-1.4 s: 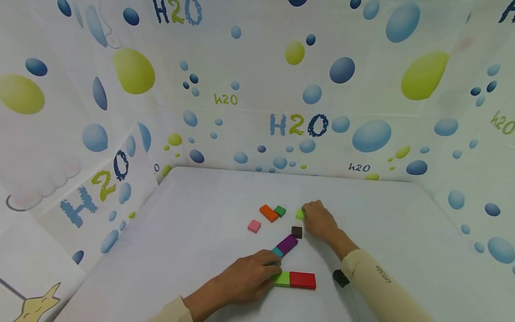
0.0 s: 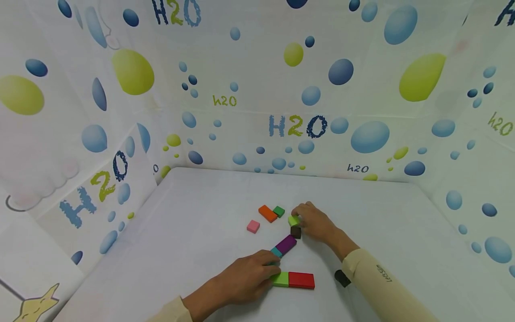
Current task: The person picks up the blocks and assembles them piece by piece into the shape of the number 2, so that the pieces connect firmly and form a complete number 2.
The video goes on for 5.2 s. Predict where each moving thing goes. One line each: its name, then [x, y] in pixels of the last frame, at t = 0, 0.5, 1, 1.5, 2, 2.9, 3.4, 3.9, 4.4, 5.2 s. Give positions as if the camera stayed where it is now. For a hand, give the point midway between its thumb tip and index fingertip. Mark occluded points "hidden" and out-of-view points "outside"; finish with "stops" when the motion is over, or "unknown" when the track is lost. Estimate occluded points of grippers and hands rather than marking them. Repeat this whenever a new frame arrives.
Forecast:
right hand: [291, 220] [290, 221] [291, 220] [289, 215] [278, 210] [270, 212] [272, 211] [275, 211] stops

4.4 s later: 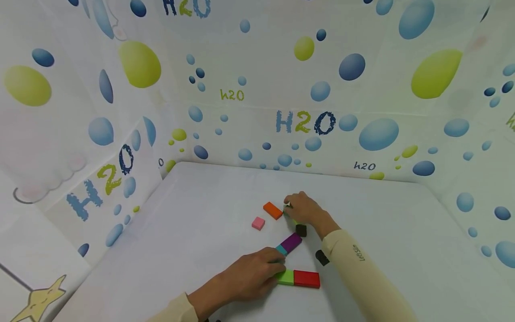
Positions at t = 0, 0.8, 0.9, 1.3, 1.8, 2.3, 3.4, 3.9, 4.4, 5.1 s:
left hand: [275, 277] [275, 277] [275, 276] [275, 276] [275, 276] [276, 276] [266, 241] [267, 215] stops
right hand: [279, 207] [282, 210] [283, 210] [282, 211] [282, 212] [285, 205] [287, 253] [287, 260] [288, 261] unknown

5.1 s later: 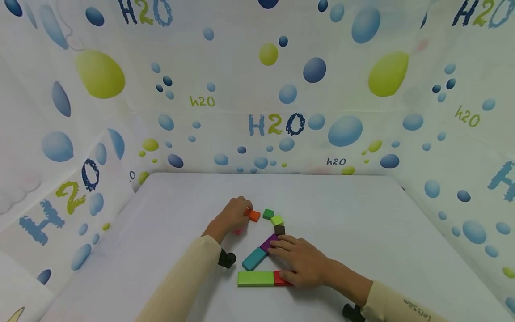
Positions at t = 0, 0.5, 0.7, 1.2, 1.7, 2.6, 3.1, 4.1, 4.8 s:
small pink square block: [237, 231] [237, 231] [237, 231] [237, 231] [237, 231] [237, 231] [238, 228] [236, 220] [238, 217]
left hand: [245, 215] [246, 211] [247, 210] [248, 213] [245, 207] [243, 224] [234, 229] [230, 222] [232, 217]

